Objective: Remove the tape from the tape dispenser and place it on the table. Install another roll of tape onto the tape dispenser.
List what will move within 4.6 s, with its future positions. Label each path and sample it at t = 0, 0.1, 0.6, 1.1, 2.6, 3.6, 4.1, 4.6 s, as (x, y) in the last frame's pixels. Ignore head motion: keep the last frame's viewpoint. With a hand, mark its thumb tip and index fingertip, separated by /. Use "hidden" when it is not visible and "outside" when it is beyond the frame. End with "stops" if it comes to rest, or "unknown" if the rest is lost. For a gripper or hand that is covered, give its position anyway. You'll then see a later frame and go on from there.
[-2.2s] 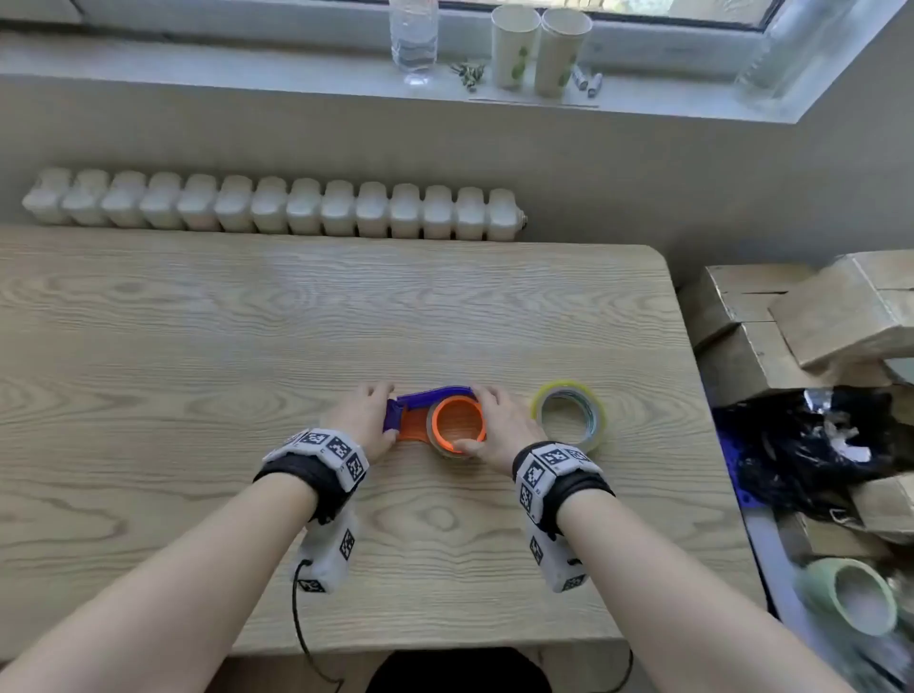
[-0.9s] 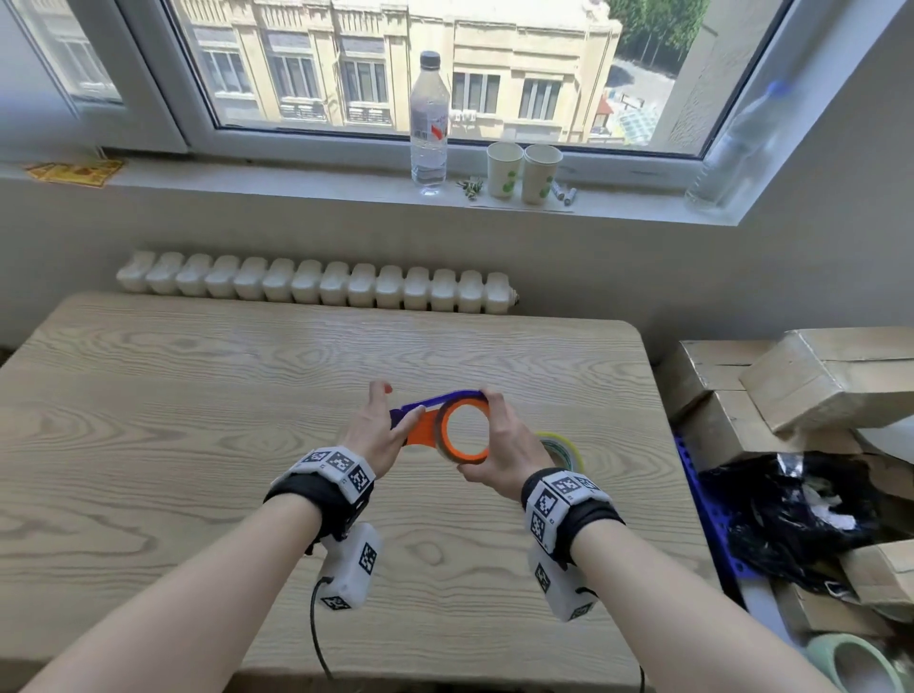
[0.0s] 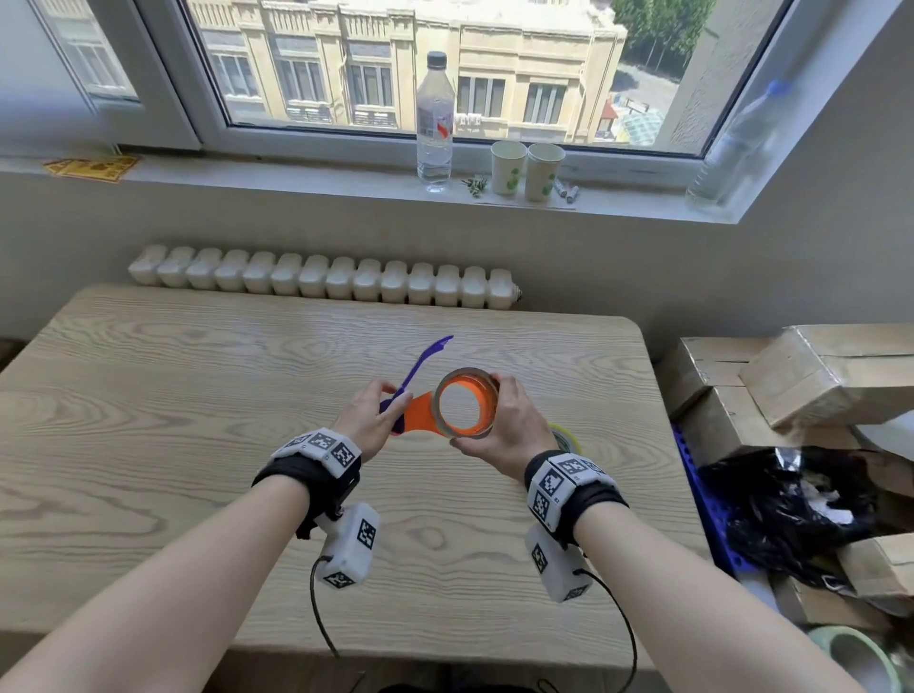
orange and purple tape dispenser: (426, 407) (423, 405) (380, 388) (389, 397) (443, 400) (450, 384) (464, 386) (471, 381)
nearly empty brown tape roll: (466, 403) (464, 398) (466, 440) (440, 483) stops
full yellow tape roll: (564, 439) (564, 439) (564, 439) (564, 439) (551, 403) (486, 386) (500, 388) (507, 393)
left hand: (411, 392)/(398, 396) (402, 392)/(389, 396) (359, 377)/(352, 385) (370, 385)/(363, 395) (422, 383)/(420, 391) (438, 369)/(432, 377) (451, 361)/(463, 360) (464, 349)/(474, 352)
right hand: (453, 438)/(489, 373) (451, 435)/(491, 370) (455, 471)/(486, 415) (432, 518)/(451, 454) (526, 427)/(578, 380) (465, 428)/(498, 354) (481, 432)/(514, 351) (512, 383)/(522, 335)

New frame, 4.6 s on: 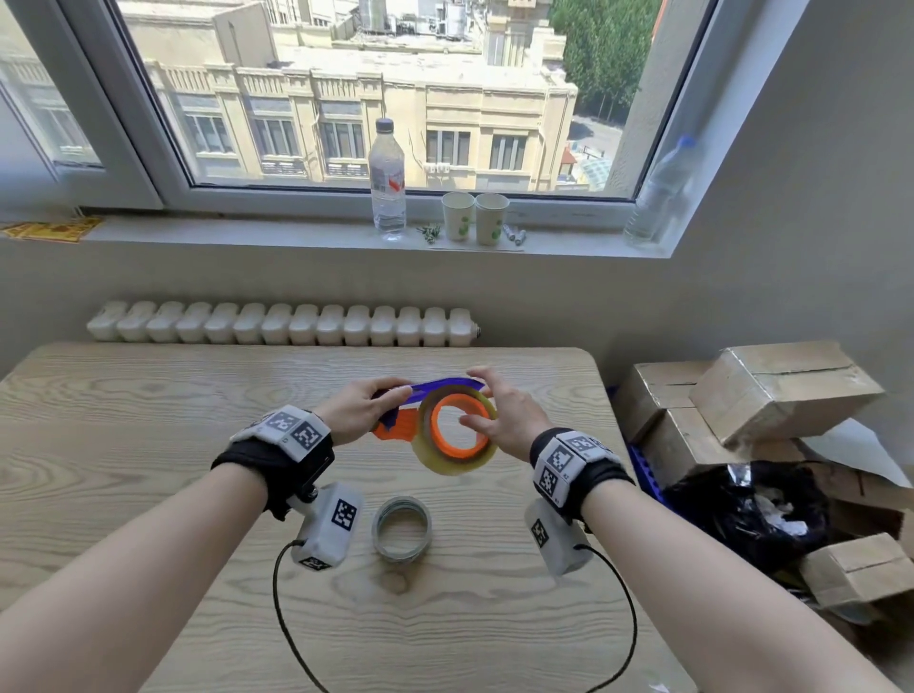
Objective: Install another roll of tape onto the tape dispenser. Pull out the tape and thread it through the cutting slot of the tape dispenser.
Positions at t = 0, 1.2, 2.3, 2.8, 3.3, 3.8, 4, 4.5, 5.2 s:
orange and purple tape dispenser: (420, 417) (420, 333) (416, 308) (424, 317) (444, 327) (440, 320) (437, 320) (442, 325) (433, 319)
full yellow tape roll: (454, 427) (408, 376) (415, 353) (424, 364) (439, 372) (442, 366) (440, 367) (444, 369) (441, 361)
left hand: (410, 387)/(422, 389) (402, 342)/(431, 359) (412, 335)/(434, 334) (431, 380)/(439, 341) (449, 386)/(455, 354) (446, 397)/(456, 349) (443, 382)/(455, 351) (449, 362)/(459, 350) (450, 385)/(453, 351)
right hand: (460, 417)/(469, 370) (428, 380)/(422, 384) (421, 360)/(415, 338) (434, 328)/(424, 344) (448, 329)/(443, 356) (441, 362)/(442, 352) (439, 366)/(441, 353) (451, 346)/(442, 353) (437, 360)/(437, 342)

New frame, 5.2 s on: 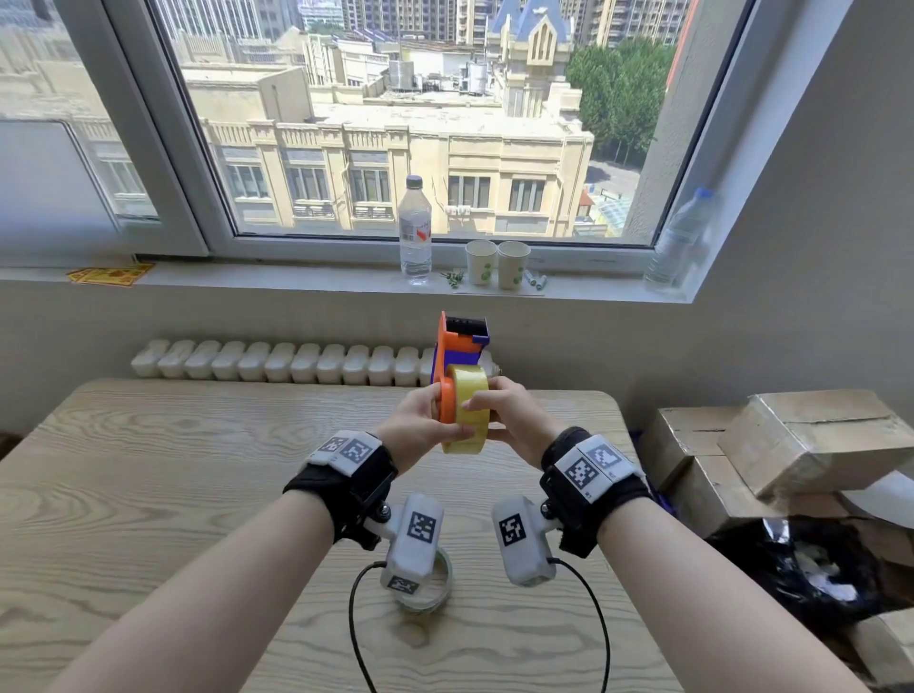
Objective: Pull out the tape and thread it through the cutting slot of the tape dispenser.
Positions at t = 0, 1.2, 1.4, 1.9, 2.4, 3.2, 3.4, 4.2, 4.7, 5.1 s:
orange and purple tape dispenser: (458, 366) (471, 377) (470, 379) (465, 384) (460, 383) (463, 364) (462, 363) (459, 369) (457, 362) (451, 366)
full yellow tape roll: (467, 409) (477, 425) (472, 427) (467, 434) (460, 437) (464, 410) (467, 408) (463, 416) (463, 406) (456, 414)
left hand: (474, 431)/(477, 397) (489, 438)/(490, 405) (486, 437)/(488, 409) (477, 436)/(482, 415) (472, 439)/(476, 417) (471, 436)/(476, 394) (473, 438)/(476, 395) (467, 440)/(476, 401) (465, 437)/(472, 393) (460, 439)/(469, 402)
right hand: (463, 406)/(462, 388) (472, 397)/(460, 401) (474, 394)/(497, 380) (472, 409)/(461, 392) (464, 410)/(456, 399) (462, 371)/(461, 391) (458, 385)/(450, 389) (456, 390)/(440, 396) (453, 380)/(440, 386) (452, 402)/(440, 401)

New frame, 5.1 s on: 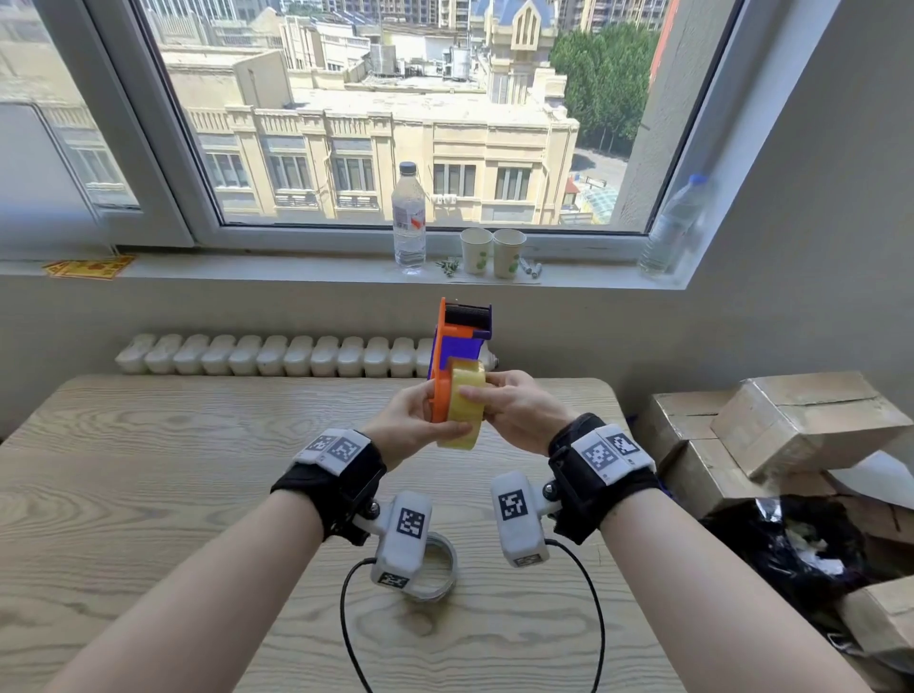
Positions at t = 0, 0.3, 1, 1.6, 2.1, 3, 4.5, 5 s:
orange and purple tape dispenser: (457, 356) (461, 358) (464, 365) (454, 364) (457, 364) (458, 387) (468, 412) (470, 418)
full yellow tape roll: (463, 404) (464, 406) (471, 413) (451, 410) (449, 421) (447, 436) (444, 438) (445, 430)
left hand: (468, 430)/(476, 392) (471, 429)/(476, 396) (476, 442)/(477, 407) (465, 413)/(468, 400) (464, 412)/(468, 409) (465, 421)/(471, 425) (477, 433)/(475, 433) (480, 417)/(479, 424)
right hand: (459, 392)/(445, 391) (463, 385)/(445, 383) (470, 404)/(452, 393) (472, 407)/(472, 374) (466, 388)/(449, 373) (474, 391)/(473, 394) (477, 395)/(490, 365) (482, 381)/(484, 388)

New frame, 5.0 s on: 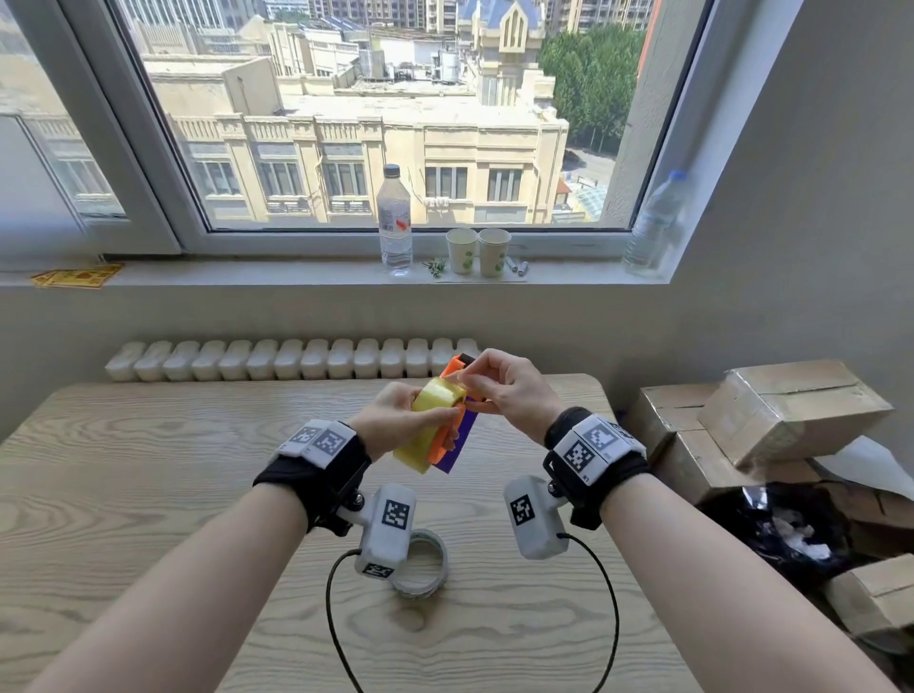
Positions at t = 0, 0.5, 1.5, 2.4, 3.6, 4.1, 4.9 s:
orange and purple tape dispenser: (451, 412) (454, 413) (465, 409) (460, 403) (466, 393) (450, 404) (463, 401)
left hand: (461, 410)/(461, 418) (466, 398)/(457, 425) (466, 421)/(459, 422) (451, 408)/(452, 421) (462, 404)/(455, 411) (444, 411)/(441, 411) (426, 422)/(422, 383)
right hand: (463, 376)/(464, 382) (471, 375)/(473, 376) (496, 366)/(496, 368) (513, 357)/(515, 362) (516, 358)/(515, 354) (487, 387)/(494, 344) (495, 409)/(494, 365)

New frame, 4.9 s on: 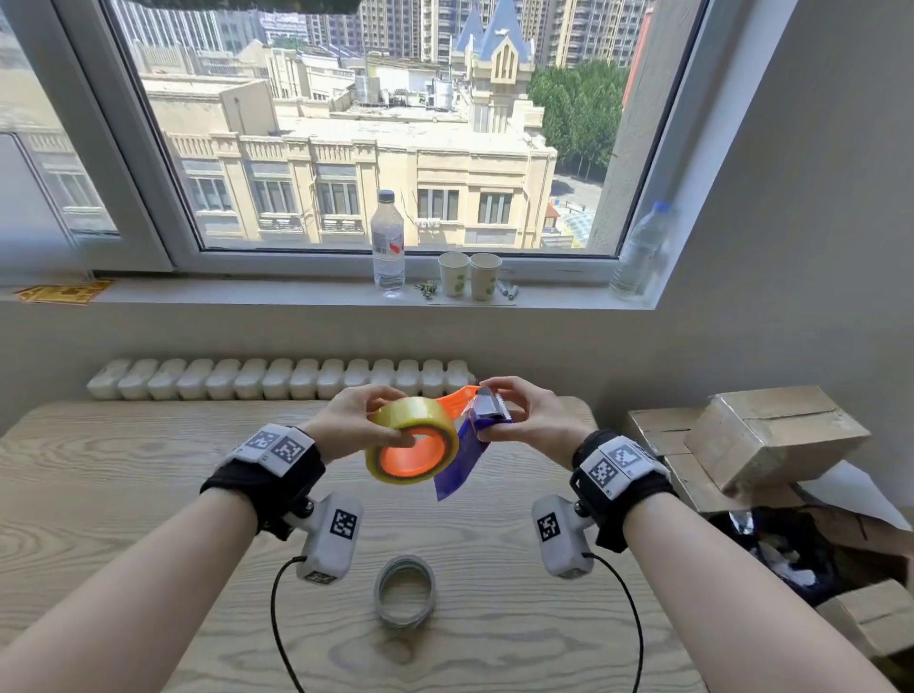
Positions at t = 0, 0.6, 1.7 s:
orange and purple tape dispenser: (454, 426) (465, 421) (489, 504)
full yellow tape roll: (411, 440) (438, 451) (471, 526)
left hand: (417, 447)/(414, 406) (433, 428)/(428, 428) (464, 513)/(447, 516)
right hand: (486, 434)/(485, 390) (477, 454)/(475, 426) (495, 514)/(499, 497)

